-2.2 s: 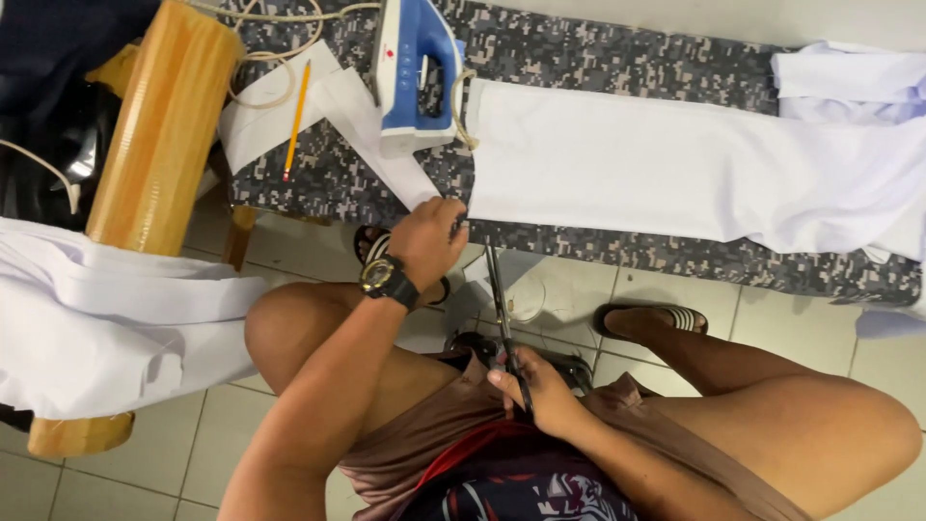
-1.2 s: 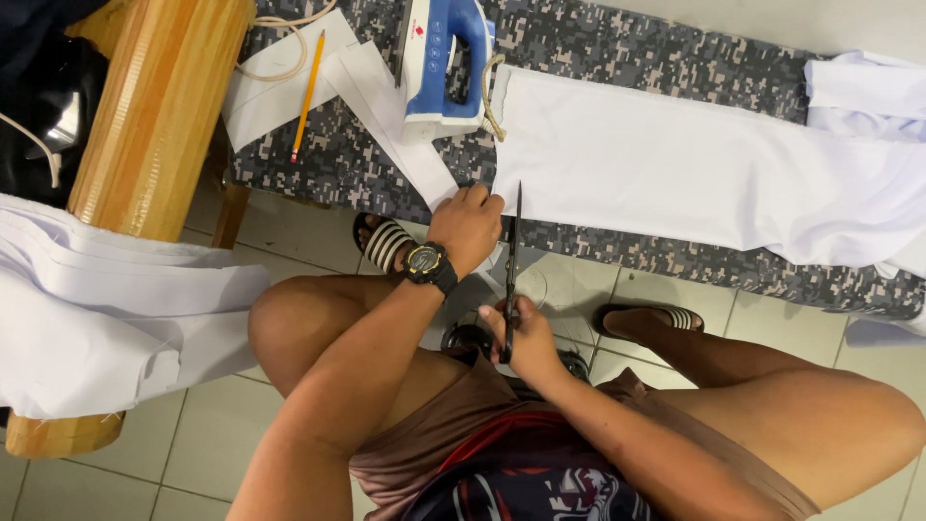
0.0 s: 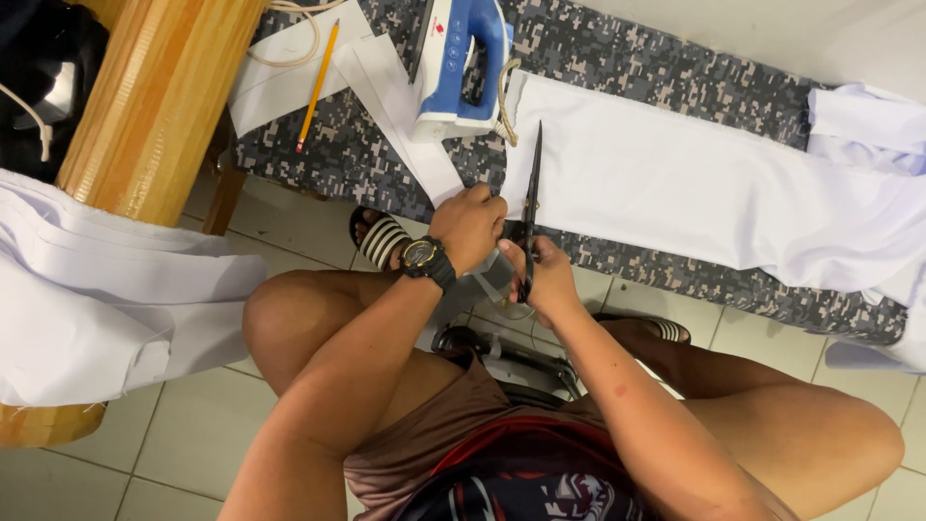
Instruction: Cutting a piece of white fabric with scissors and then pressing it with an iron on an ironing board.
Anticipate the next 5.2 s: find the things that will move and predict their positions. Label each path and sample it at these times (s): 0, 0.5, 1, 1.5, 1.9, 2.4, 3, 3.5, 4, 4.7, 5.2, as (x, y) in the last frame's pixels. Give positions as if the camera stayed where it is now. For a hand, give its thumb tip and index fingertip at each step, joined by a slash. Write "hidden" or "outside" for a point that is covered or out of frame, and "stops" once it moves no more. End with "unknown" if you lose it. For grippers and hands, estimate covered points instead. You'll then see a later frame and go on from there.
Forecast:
black scissors: (531, 214) (533, 190) (535, 171) (546, 188) (625, 274) (679, 276) (752, 276) (718, 335) (711, 356) (719, 323) (731, 285)
white pattern strip: (404, 122) (404, 122) (404, 122) (404, 122) (404, 122) (415, 127) (717, 242) (623, 207) (621, 204) (630, 205) (632, 205)
wide white fabric offcut: hidden hidden (524, 130) (494, 265) (483, 267) stops
left hand: (502, 220)/(493, 223) (499, 217)/(496, 216) (504, 213)/(495, 217) (494, 360)/(488, 345) (440, 187)/(400, 186) (448, 166)/(424, 170) (660, 256)/(642, 247) (557, 201)/(552, 193) (554, 190)/(550, 190) (566, 193)/(567, 181) (566, 195)/(569, 182)
right hand: (500, 242)/(511, 253) (505, 216)/(514, 239) (507, 196)/(517, 220) (524, 216)/(530, 233) (609, 320)/(613, 318) (652, 310)/(647, 313) (720, 302)/(706, 307) (692, 370)/(692, 364) (691, 386)/(682, 387) (695, 352)/(692, 352) (706, 314)/(702, 318)

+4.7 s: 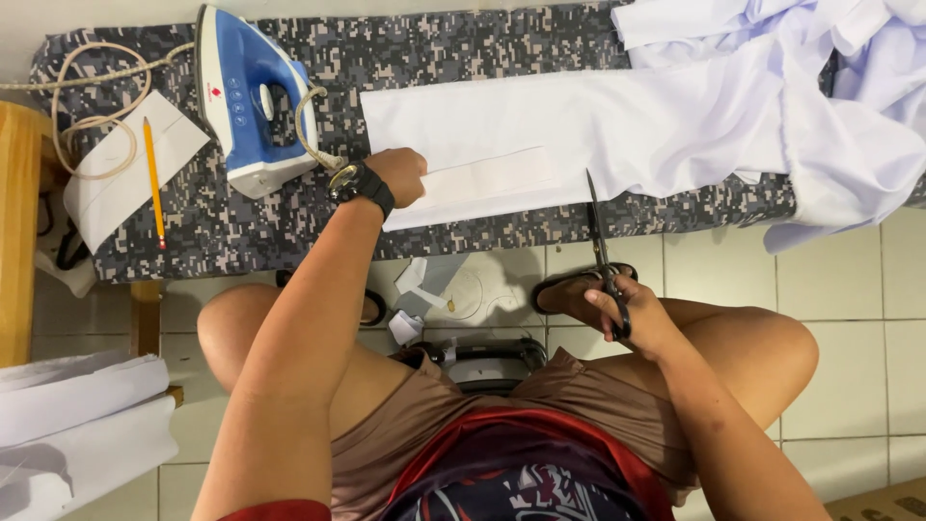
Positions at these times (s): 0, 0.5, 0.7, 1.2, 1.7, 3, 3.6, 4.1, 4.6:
black scissors: (602, 258) (600, 218) (598, 202) (595, 175) (589, 155) (614, 143) (825, 151) outside (905, 169)
large white fabric: (752, 116) (752, 116) (752, 116) (752, 116) (752, 116) (752, 116) (867, 70) (886, 79) (889, 78)
white pattern strip: (480, 178) (482, 177) (480, 179) (480, 178) (479, 181) (180, 175) (195, 199) stops
left hand: (420, 189)/(423, 177) (419, 191)/(423, 177) (417, 190)/(421, 178) (416, 186)/(419, 184) (412, 181)/(415, 188) (216, 235)/(178, 235) (678, 207)/(676, 153) (776, 59)/(762, 36) (768, 55)/(738, 38)
right hand: (587, 294)/(592, 293) (585, 254)/(589, 258) (585, 229)/(588, 241) (576, 201)/(583, 217) (568, 180)/(579, 193) (585, 180)/(594, 186) (781, 175)/(780, 182) outside/(907, 199) (891, 157)/(874, 178)

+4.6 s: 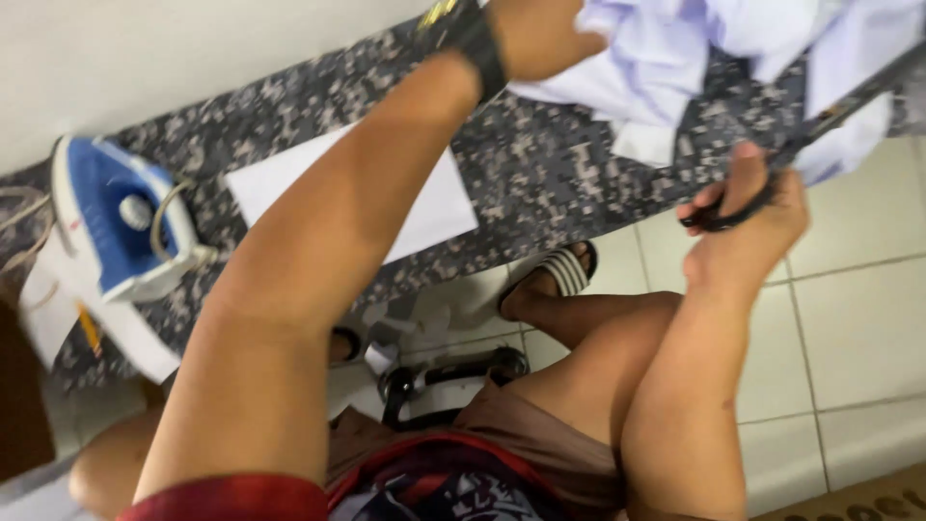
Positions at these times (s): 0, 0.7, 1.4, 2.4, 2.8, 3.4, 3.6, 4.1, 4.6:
black scissors: (803, 137) (502, 149) (533, 153) (533, 153) (533, 153) (483, 276) (457, 338) (432, 330) (437, 330)
large white fabric: (709, 58) (664, 12) stops
white fabric rectangle: (354, 200) (341, 205) (348, 206) (328, 179) (347, 191) (326, 194) (320, 199) stops
left hand: (605, 38)/(575, 22) (394, 259)/(380, 238) (305, 290)/(291, 295) (205, 95)/(188, 63) (229, 134)/(205, 127) (303, 274)/(302, 269) (305, 291)/(307, 289) stops
right hand: (750, 146)/(738, 173) (456, 234)/(483, 210) (456, 246)/(453, 232) (413, 302)/(410, 292) (510, 216)/(515, 180) (455, 322)/(490, 278) (450, 390)/(463, 367) (422, 382)/(437, 360) (430, 384)/(447, 368)

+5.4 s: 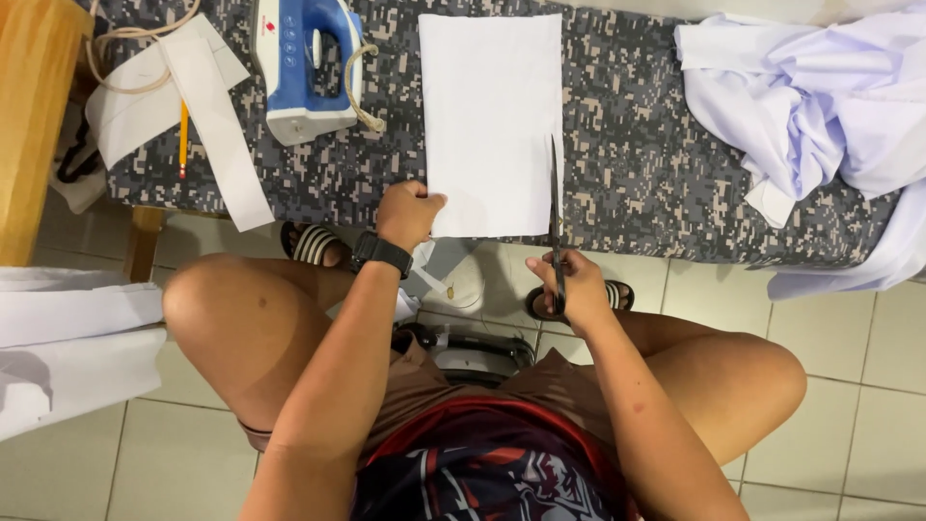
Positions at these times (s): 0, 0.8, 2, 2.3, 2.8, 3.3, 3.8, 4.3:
black scissors: (556, 232) (554, 190) (548, 129) (550, 101) (549, 103) (541, 286) (499, 326) (439, 292)
left hand: (440, 201)/(433, 202) (434, 202)/(432, 204) (433, 201)/(431, 205) (434, 202)/(432, 206) (438, 202)/(431, 205) (424, 216)/(421, 220) (420, 218)/(418, 220) (428, 232)/(427, 233)
right hand: (530, 264)/(542, 266) (528, 222)/(543, 236) (521, 161)/(538, 173) (523, 128)/(543, 148) (521, 132)/(536, 150) (512, 323)/(523, 321) (486, 365)/(491, 356) (419, 331)/(430, 328)

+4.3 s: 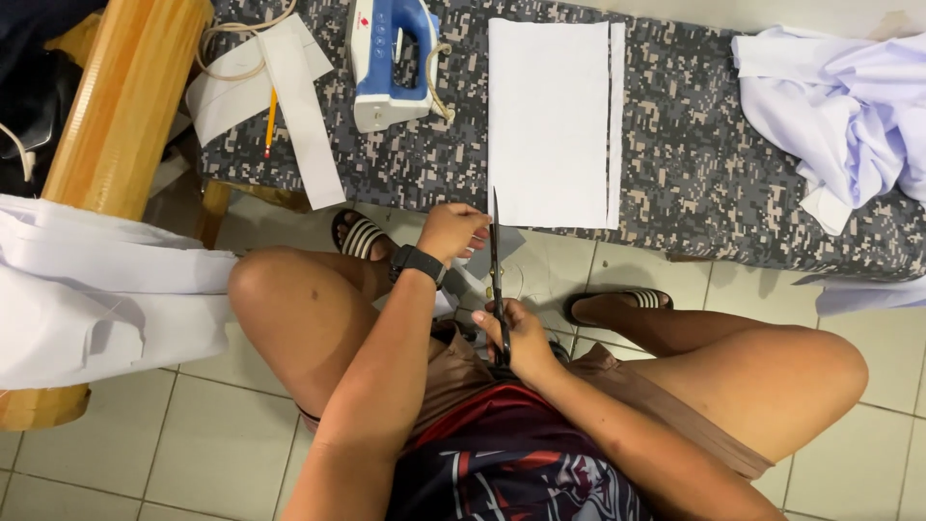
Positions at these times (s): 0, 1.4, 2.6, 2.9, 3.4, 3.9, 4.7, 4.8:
black scissors: (496, 278) (502, 231) (503, 163) (502, 147) (501, 126) (501, 106) (707, 155) (706, 150)
thin white fabric strip: hidden (487, 181) (485, 147) (485, 144) (485, 132) (486, 158) (456, 258) (460, 264)
left hand: (490, 220)/(487, 222) (480, 223)/(485, 224) (479, 225)/(483, 223) (478, 224)/(482, 224) (477, 227)/(482, 227) (475, 235)/(476, 242) (446, 257)/(423, 243) (451, 258)/(429, 248)
right hand: (477, 314)/(485, 314) (474, 261)/(487, 266) (472, 178)/(487, 196) (469, 170)/(485, 185) (466, 137)/(482, 156) (465, 128)/(485, 139) (679, 206)/(728, 167) (699, 209)/(740, 157)

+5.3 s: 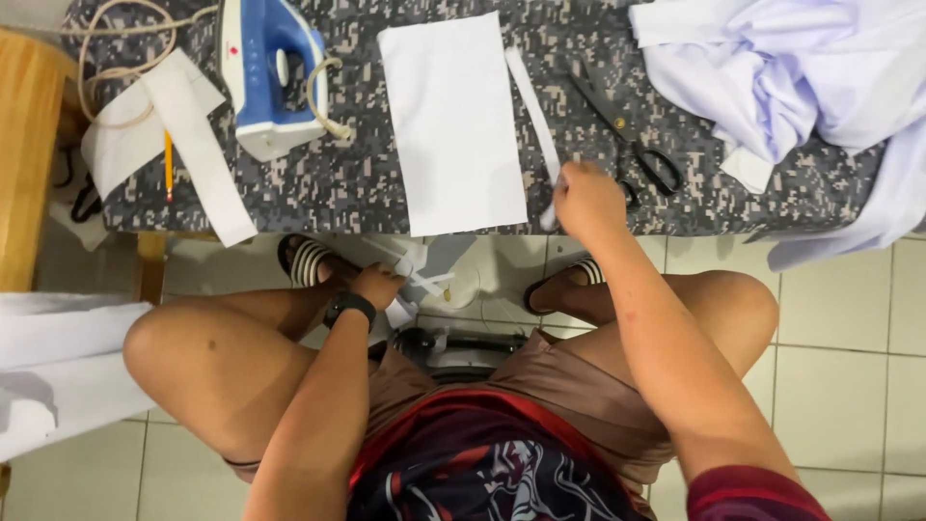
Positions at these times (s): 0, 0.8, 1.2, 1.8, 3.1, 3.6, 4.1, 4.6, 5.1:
white fabric rectangle: (453, 126) (451, 122) (450, 118) (513, 158) (493, 130) (486, 141) (480, 145) (408, 114) (408, 114)
white fabric rectangle: hidden hidden hidden hidden (721, 127) (734, 138) (753, 153) (614, 77) (472, 49)
thin white fabric strip: (537, 127) (405, 249) hidden hidden hidden hidden hidden hidden hidden
left hand: (404, 279)/(389, 273) (400, 255)/(400, 259) (405, 219)/(402, 214) (388, 147)/(393, 152) (399, 96)/(397, 101) (476, 190)/(470, 154) (483, 209)/(482, 185) (477, 136)/(484, 130) (395, 59)/(378, 58)
right hand: (560, 190)/(565, 188) (435, 237)/(431, 219) (447, 220)/(451, 219) (628, 111)/(633, 120) (841, 156)/(837, 124) unknown

